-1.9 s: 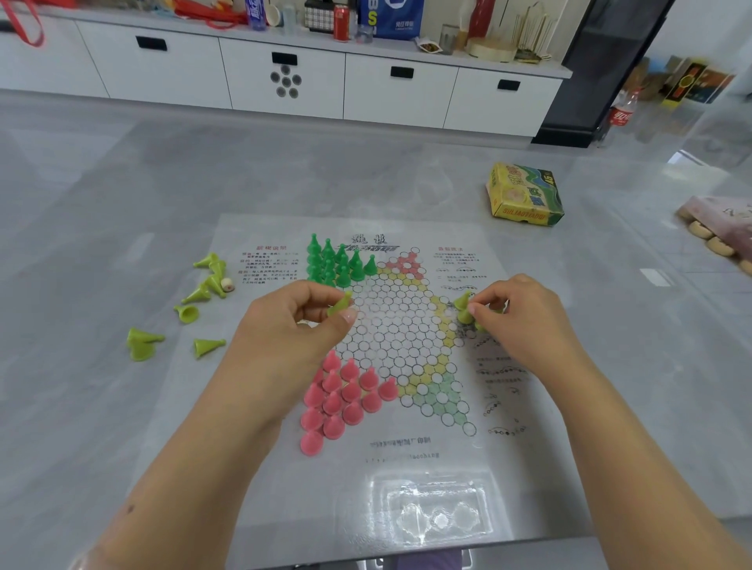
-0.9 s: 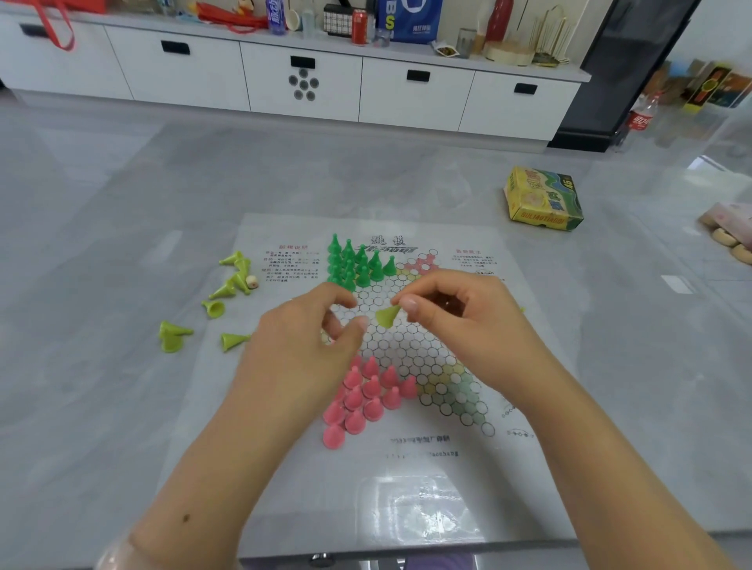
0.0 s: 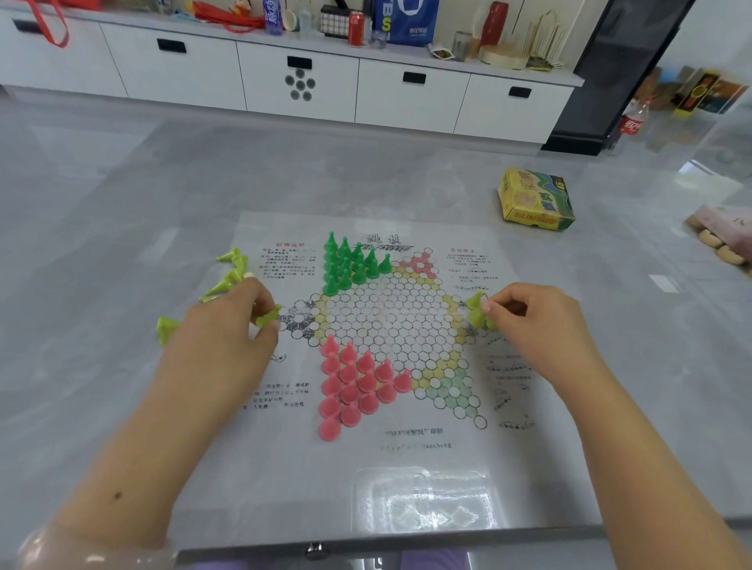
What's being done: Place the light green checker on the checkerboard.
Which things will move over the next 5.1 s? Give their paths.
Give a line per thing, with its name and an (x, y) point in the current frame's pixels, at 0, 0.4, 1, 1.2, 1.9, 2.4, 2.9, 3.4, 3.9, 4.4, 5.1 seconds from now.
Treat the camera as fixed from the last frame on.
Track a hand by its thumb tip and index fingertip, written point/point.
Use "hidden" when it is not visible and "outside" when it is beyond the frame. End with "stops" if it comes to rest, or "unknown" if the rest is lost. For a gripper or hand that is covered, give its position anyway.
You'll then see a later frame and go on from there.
light green cone checker: (267, 317) (278, 317) (281, 318) (321, 324) (309, 316) (360, 284) (453, 279) (456, 296) stops
light green cone checker: (167, 326) (167, 326) (167, 326) (167, 326) (167, 326) (173, 326) (184, 335) (213, 337) (222, 329) (277, 325) (320, 330)
light green cone checker: (165, 337) (165, 337) (165, 337) (165, 337) (165, 337) (175, 358) (186, 381) hidden hidden hidden hidden
left hand: (268, 310)/(268, 306) (281, 304)/(282, 300) (284, 308)/(284, 301) (325, 322)/(318, 313) (288, 317)/(279, 301) (177, 326)/(171, 324) (190, 327)/(178, 334) (213, 328)/(204, 330) (224, 319)/(220, 324) (292, 314)/(285, 321) (336, 318)/(319, 318)
right hand: (486, 299)/(481, 311) (490, 308)/(484, 322) (501, 289)/(492, 304) (428, 291)/(416, 296) (329, 303)/(319, 306) (377, 271)/(369, 272) (461, 262)/(452, 270) (463, 277)/(457, 285) (462, 278)/(457, 284) (411, 250)/(398, 250) (327, 316)/(323, 321)

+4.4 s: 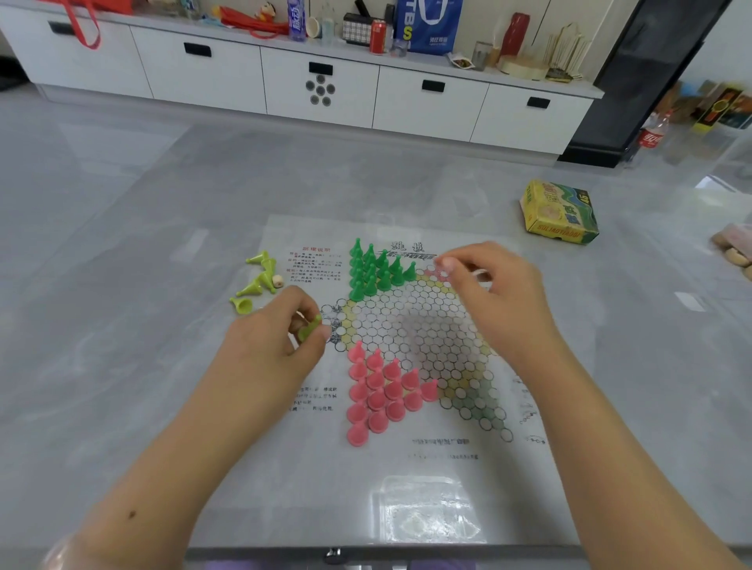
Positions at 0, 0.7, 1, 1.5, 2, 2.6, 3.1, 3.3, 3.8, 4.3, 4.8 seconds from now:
light green cone checker: (309, 329) (350, 336) (349, 335) (382, 349) (382, 349) (377, 336) (397, 316) (403, 329) (459, 279) (514, 284) (485, 314)
light green cone checker: hidden hidden (333, 418) (333, 418) (333, 417) (333, 394) (344, 391) (342, 392) (326, 366) (325, 349) (329, 347)
left hand: (326, 319)/(320, 326) (370, 325)/(355, 325) (343, 328)/(344, 314) (322, 332)/(315, 341) (339, 411)/(333, 396) (346, 383)/(340, 376) (353, 383)/(352, 373) (350, 380)/(349, 372) (338, 361)/(331, 358) (333, 340)/(337, 339) (337, 339)/(339, 339)
right hand: (443, 260)/(430, 260) (362, 323)/(358, 327) (387, 309)/(383, 316) (402, 304)/(389, 307) (372, 325)/(368, 330) (379, 328)/(381, 327) (399, 321)/(402, 314) (400, 329)/(401, 312) (459, 279)/(454, 276) (522, 272)/(516, 269) (496, 300)/(487, 299)

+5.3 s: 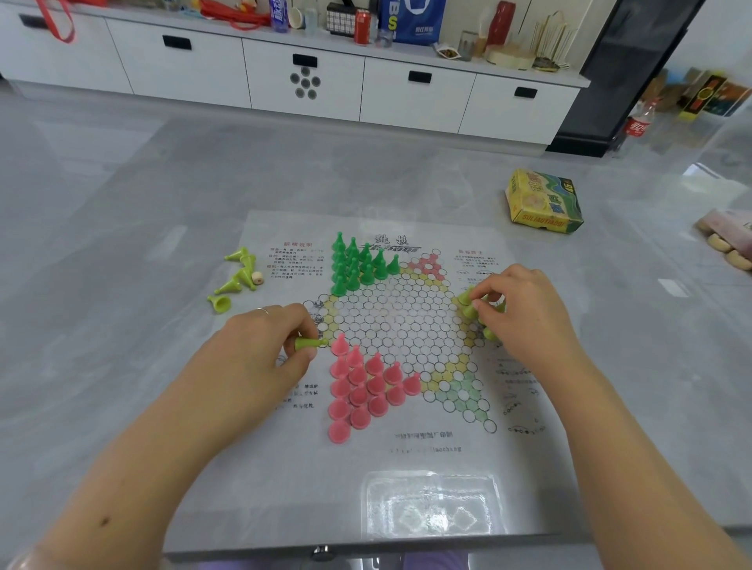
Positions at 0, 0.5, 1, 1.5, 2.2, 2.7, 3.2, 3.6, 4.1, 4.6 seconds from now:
light green cone checker: (307, 343) (321, 335) (335, 324) (359, 326) (440, 301) (487, 303) (476, 323) (477, 324) (477, 326) hidden
light green cone checker: (220, 303) (220, 303) (220, 303) (220, 303) (237, 297) (274, 300) (321, 304) (323, 305) (337, 305) (370, 316)
light green cone checker: (230, 286) (230, 286) (230, 286) (230, 286) hidden hidden hidden hidden hidden (350, 345)
left hand: (316, 336)/(319, 335) (322, 334)/(335, 325) (333, 329)/(323, 321) (351, 326)/(346, 321) (234, 298)/(228, 299) (272, 273)/(275, 284) (308, 272)/(300, 303) (313, 273)/(303, 302) (325, 274)/(321, 304) (363, 290)/(365, 323)
right hand: (476, 296)/(469, 294) (468, 272)/(457, 264) (353, 321)/(336, 319) (363, 316)/(352, 315) (445, 290)/(436, 288) (493, 289)/(489, 291) (482, 309)/(478, 311) (482, 311)/(478, 313) (483, 281)/(473, 278) (381, 316)/(369, 311)

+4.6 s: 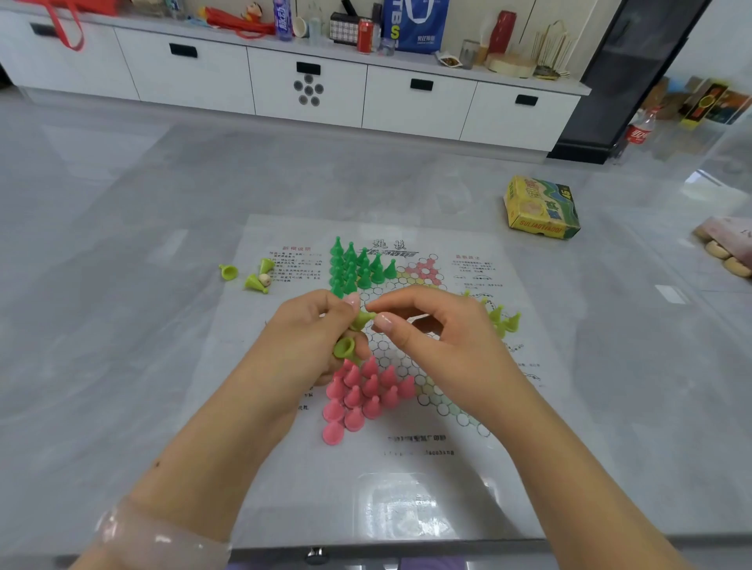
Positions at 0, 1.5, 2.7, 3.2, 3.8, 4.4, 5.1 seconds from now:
light green cone checker: (344, 348) (415, 293) (486, 301) (479, 327) (477, 342) (477, 342) hidden
light green cone checker: (255, 283) (255, 283) (246, 269) (269, 274) (298, 281) (298, 282) (368, 307)
light green cone checker: (228, 273) (228, 273) hidden hidden hidden hidden (345, 314)
light green cone checker: (264, 280) hidden hidden hidden hidden hidden (333, 321)
left hand: (357, 293)/(358, 326) (261, 279)/(231, 245) (243, 263)/(259, 298) (285, 275)/(307, 283) (292, 275)/(315, 275) (292, 274)/(315, 276) (379, 305)/(381, 304)
right hand: (374, 319)/(362, 314) (422, 282)/(412, 278) (500, 283)/(487, 284) (491, 308)/(480, 315) (488, 322)/(476, 327) (490, 322)/(475, 326) (438, 288)/(419, 284)

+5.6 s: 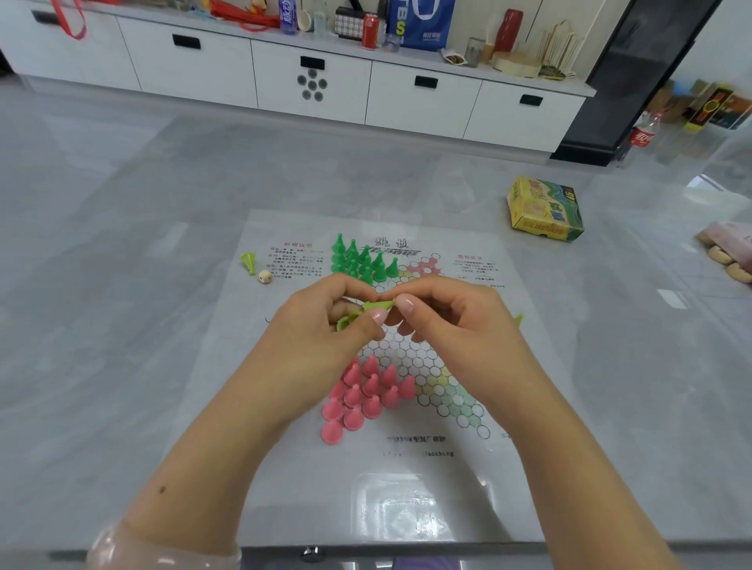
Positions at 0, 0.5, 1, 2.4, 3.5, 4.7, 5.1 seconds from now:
light green cone checker: (377, 308) (470, 272) (450, 293) hidden (450, 296) stops
light green cone checker: (351, 316) (316, 284) (312, 267) (348, 314) (480, 262) (453, 306) (453, 307)
light green cone checker: (342, 324) (306, 299) (283, 293) (319, 329) hidden (250, 316) (246, 314)
light green cone checker: (249, 262) (249, 262) (249, 262) (249, 262) (248, 258) (279, 297) (274, 296)
left hand: (386, 303)/(389, 300) (339, 275)/(339, 277) (317, 265)/(327, 262) (360, 315)/(351, 305) (239, 262)/(243, 277) (287, 293)/(297, 289) (282, 290)/(292, 287)
right hand: (394, 301)/(377, 298) (491, 264)/(477, 263) (463, 271)/(457, 279) (362, 304)/(349, 302) (504, 250)/(492, 249) (457, 288)/(450, 296) (458, 290)/(450, 303)

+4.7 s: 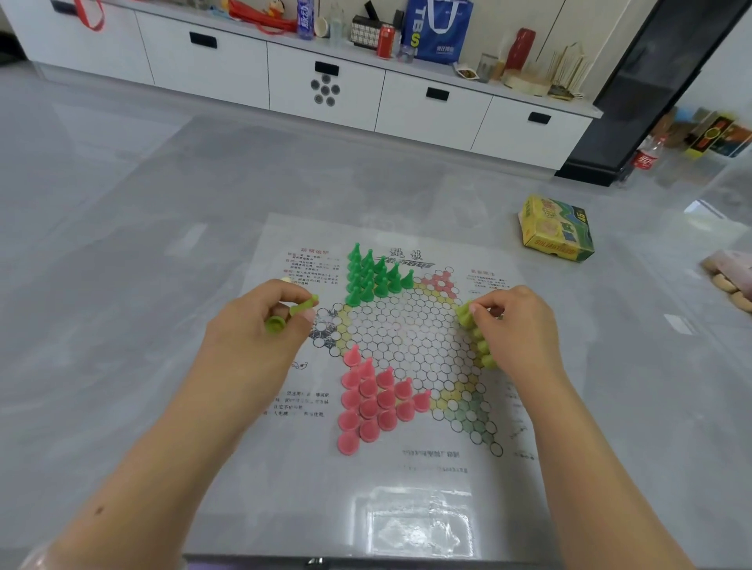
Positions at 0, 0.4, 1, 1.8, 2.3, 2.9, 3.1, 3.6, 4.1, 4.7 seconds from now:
light green cone checker: (275, 323) (271, 321) (270, 320) (347, 349) (363, 346) (370, 339) (375, 330) (357, 321) (366, 321) (387, 332)
light green cone checker: (304, 306) (299, 304) (298, 303) (380, 338) (398, 333) (478, 331) (473, 336) (471, 338) (473, 337) hidden
left hand: (311, 302)/(322, 299) (307, 298)/(318, 297) (305, 296)/(318, 294) (382, 338)/(379, 329) (394, 329)/(398, 321) (366, 303)/(377, 329) (377, 297)/(364, 342) (375, 310)/(369, 321) (373, 320)/(384, 314) (393, 331)/(407, 326)
right hand: (471, 303)/(463, 311) (472, 306)/(464, 318) (469, 308)/(464, 313) (408, 311)/(389, 306) (415, 319)/(406, 317) (486, 315)/(476, 315) (481, 320)/(472, 322) (478, 322)/(469, 324) (477, 297)/(469, 298) (400, 324)/(390, 327)

